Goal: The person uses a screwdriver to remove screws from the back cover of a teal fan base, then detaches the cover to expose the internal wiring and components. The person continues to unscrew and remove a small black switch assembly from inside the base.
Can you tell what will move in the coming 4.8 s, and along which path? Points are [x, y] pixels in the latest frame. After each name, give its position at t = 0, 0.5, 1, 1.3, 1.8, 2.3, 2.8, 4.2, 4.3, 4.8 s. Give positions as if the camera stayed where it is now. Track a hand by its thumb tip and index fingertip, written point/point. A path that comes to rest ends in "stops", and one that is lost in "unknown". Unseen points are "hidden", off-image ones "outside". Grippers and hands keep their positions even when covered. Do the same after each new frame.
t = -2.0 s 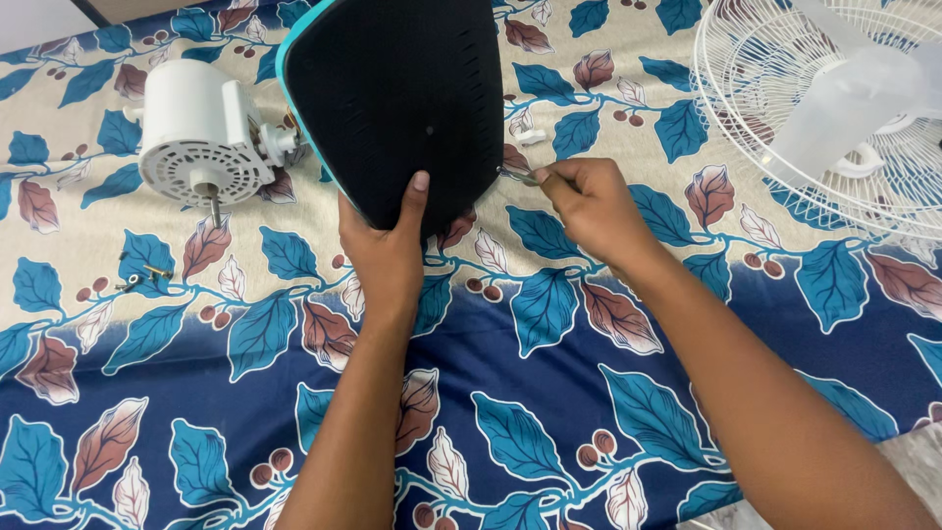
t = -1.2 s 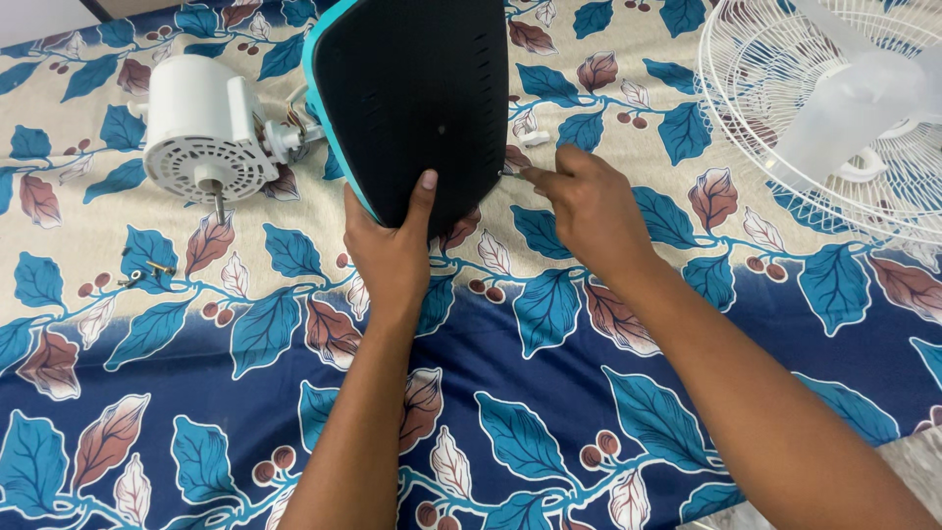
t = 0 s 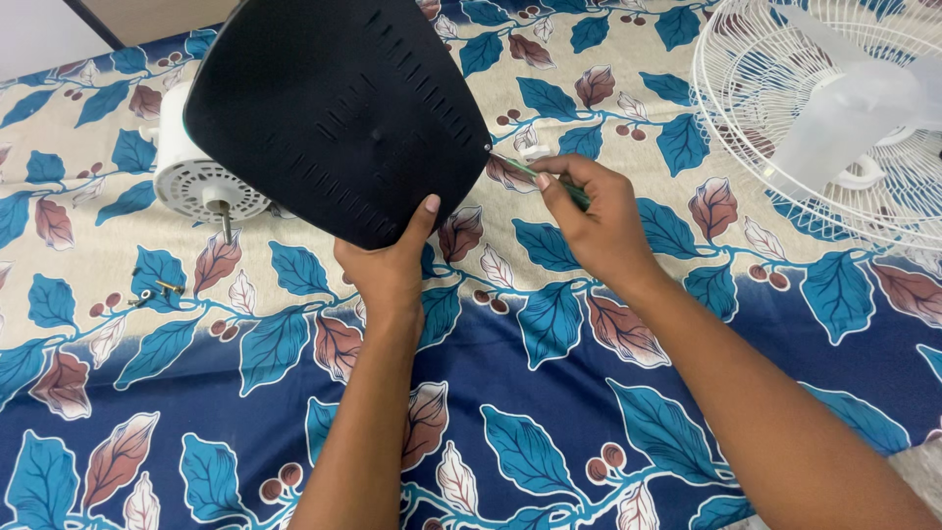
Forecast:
black base cover: [341, 115] [347, 122] [352, 119] [350, 121] [354, 120] [374, 124] [382, 129] [387, 132] stops
teal fan base: hidden hidden [202, 113] [202, 113] [209, 107] [244, 91] [258, 98] [275, 112] [279, 110] [283, 109]
green-handled screwdriver: [542, 177] [544, 181] [545, 180] [543, 180] [539, 183] [542, 191] [529, 188] [533, 196] stops
small metal screw: [487, 147] [490, 157] [491, 156] [488, 158] [489, 162] [496, 175] [496, 180] stops
right hand: [540, 182]/[530, 173] [539, 185]/[528, 174] [541, 185]/[533, 177] [534, 187]/[528, 172] [531, 189]/[526, 171] [530, 191]/[530, 185] [533, 198]/[525, 181] [530, 199]/[529, 197] [532, 197]/[531, 195] [534, 206]/[525, 190]

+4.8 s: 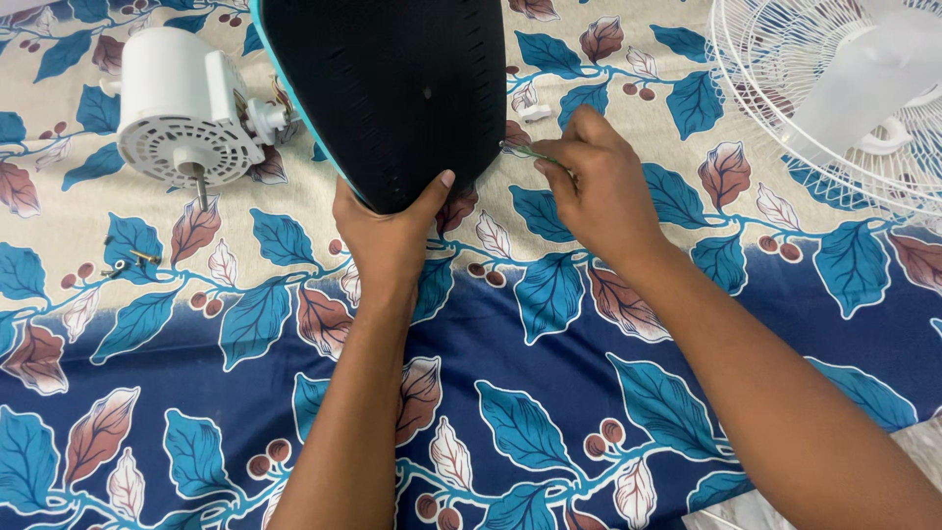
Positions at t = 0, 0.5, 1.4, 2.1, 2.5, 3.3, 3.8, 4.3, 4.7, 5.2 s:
teal fan base: [268, 53] [272, 56] [276, 61] [286, 58] [289, 63] [291, 62] [298, 65] [287, 61] stops

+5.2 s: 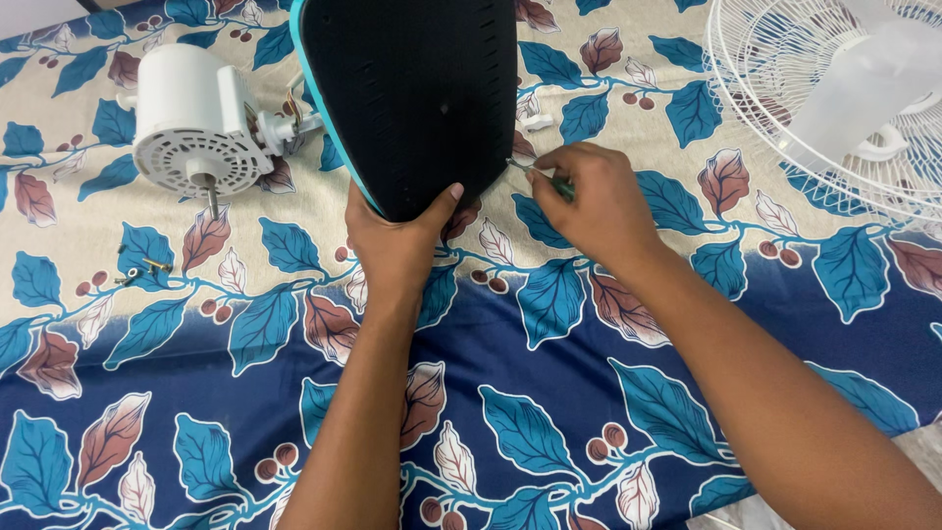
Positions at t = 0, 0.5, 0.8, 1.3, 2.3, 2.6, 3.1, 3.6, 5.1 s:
teal fan base: [303, 71] [306, 70] [312, 72] [320, 71] [330, 68] [297, 75] [300, 69] stops
left hand: [457, 189]/[405, 169] [456, 177]/[407, 163] [457, 177]/[408, 163] [456, 176]/[410, 164] [448, 169]/[411, 161] [392, 165]/[351, 137] [394, 167]/[361, 144] stops
right hand: [536, 180]/[540, 172] [538, 183]/[537, 172] [538, 187]/[535, 172] [540, 187]/[538, 176] [543, 184]/[543, 172] [549, 185]/[538, 167] [549, 179]/[547, 170] [553, 190]/[554, 179] [547, 177]/[547, 169]

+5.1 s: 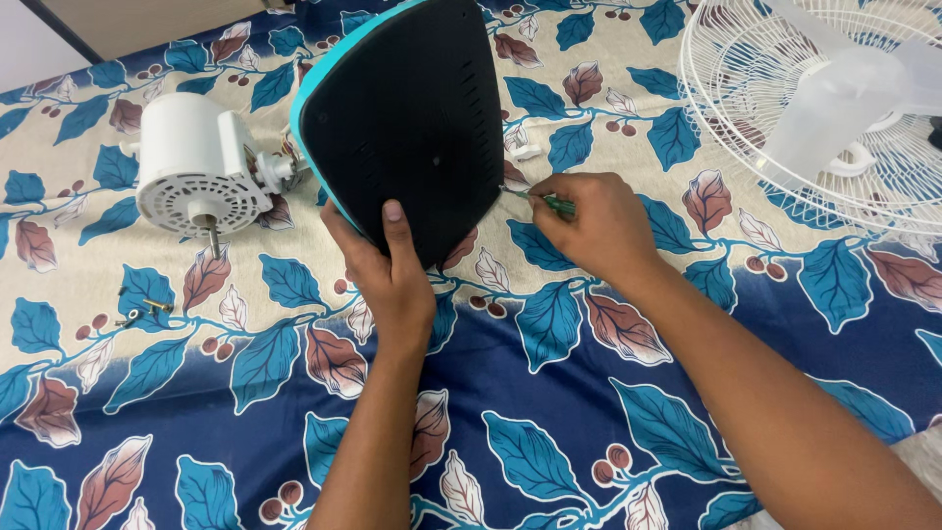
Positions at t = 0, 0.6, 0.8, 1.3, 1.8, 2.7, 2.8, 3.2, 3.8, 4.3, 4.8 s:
black base cover: [406, 132] [404, 133] [403, 133] [406, 134] [407, 134] [404, 137] [404, 136] [406, 136] [404, 135] [426, 148] [424, 148]
teal fan base: [297, 112] [296, 112] [294, 112] [298, 115] [300, 115] [297, 117] [295, 116] [297, 116] [294, 116] [317, 119] [315, 119]
green-handled screwdriver: [542, 199] [559, 185] [555, 179] [609, 121] [553, 190] [553, 188] [553, 188] [546, 192] [559, 181] [542, 190] [539, 198]
small metal screw: [502, 187] hidden hidden hidden [502, 189] [501, 189] [500, 188] [501, 189] [505, 206] [509, 220] [515, 216]
right hand: [535, 207]/[534, 198] [545, 182]/[548, 179] [551, 180]/[557, 168] [611, 136]/[618, 110] [552, 200]/[549, 185] [554, 200]/[544, 181] [551, 204]/[549, 187] [534, 194]/[541, 192] [554, 193]/[549, 179] [510, 226]/[529, 210] [522, 226]/[522, 212]

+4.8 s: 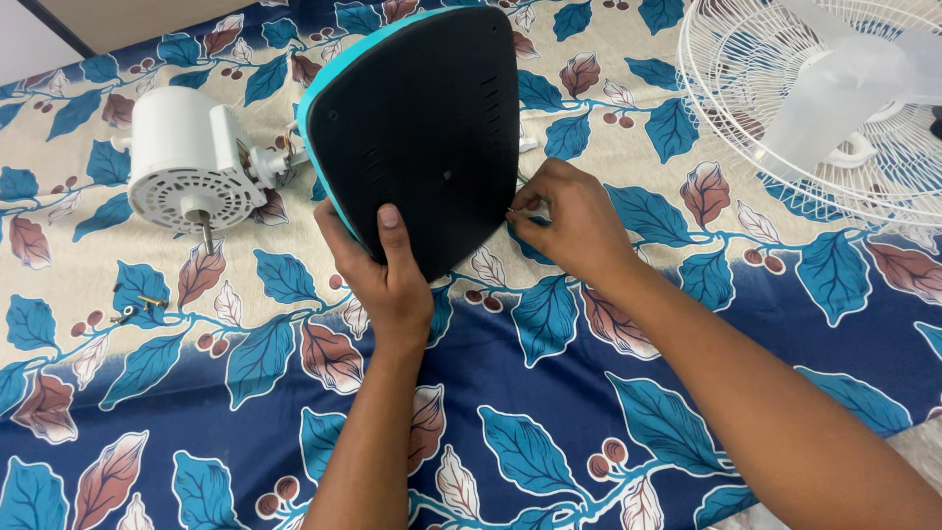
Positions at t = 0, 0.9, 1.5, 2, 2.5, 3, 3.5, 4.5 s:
black base cover: [417, 141] [417, 143] [418, 142] [419, 136] [426, 129] [426, 145] [424, 145] [432, 157]
teal fan base: [303, 113] [305, 116] [308, 116] [311, 112] [333, 118] [352, 126] [351, 125] [362, 130]
green-handled screwdriver: [536, 191] [598, 154] [621, 146] [609, 150] [596, 141] outside outside outside
small metal screw: [511, 211] [574, 177] [580, 174] hidden hidden hidden hidden hidden
left hand: [385, 207]/[364, 187] [386, 207]/[368, 190] [388, 205]/[369, 187] [392, 201]/[361, 180] [448, 204]/[343, 163] [432, 222]/[316, 178] [436, 220]/[319, 178] [464, 220]/[320, 166]
right hand: [518, 221]/[518, 207] [583, 186]/[583, 173] [603, 169]/[597, 153] [591, 169]/[591, 158] [566, 136]/[575, 122] outside outside outside

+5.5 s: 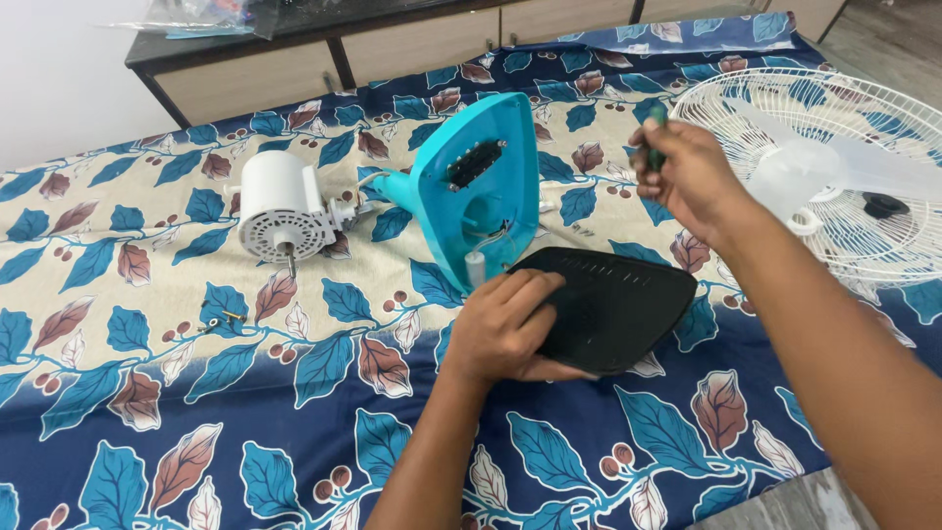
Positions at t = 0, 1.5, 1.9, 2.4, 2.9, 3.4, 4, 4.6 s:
black base cover: [601, 309] [582, 342] [597, 345] [621, 341] [621, 341] [621, 341] [600, 347] [593, 336]
green-handled screwdriver: [655, 135] [601, 218] [579, 247] [630, 220] [617, 225] [621, 223] [569, 256] [588, 230]
left hand: [583, 364]/[542, 314] [534, 281]/[531, 252] [537, 291]/[543, 262] [590, 226]/[600, 218] [583, 205]/[591, 200] [591, 218]/[612, 205] [534, 299]/[541, 262] [509, 299]/[538, 259]
right hand: [650, 122]/[641, 146] [582, 239]/[585, 237] [568, 261]/[565, 245] [621, 238]/[627, 227] [626, 241]/[626, 228] [618, 235]/[623, 226] [570, 266]/[564, 254] [590, 240]/[587, 227]

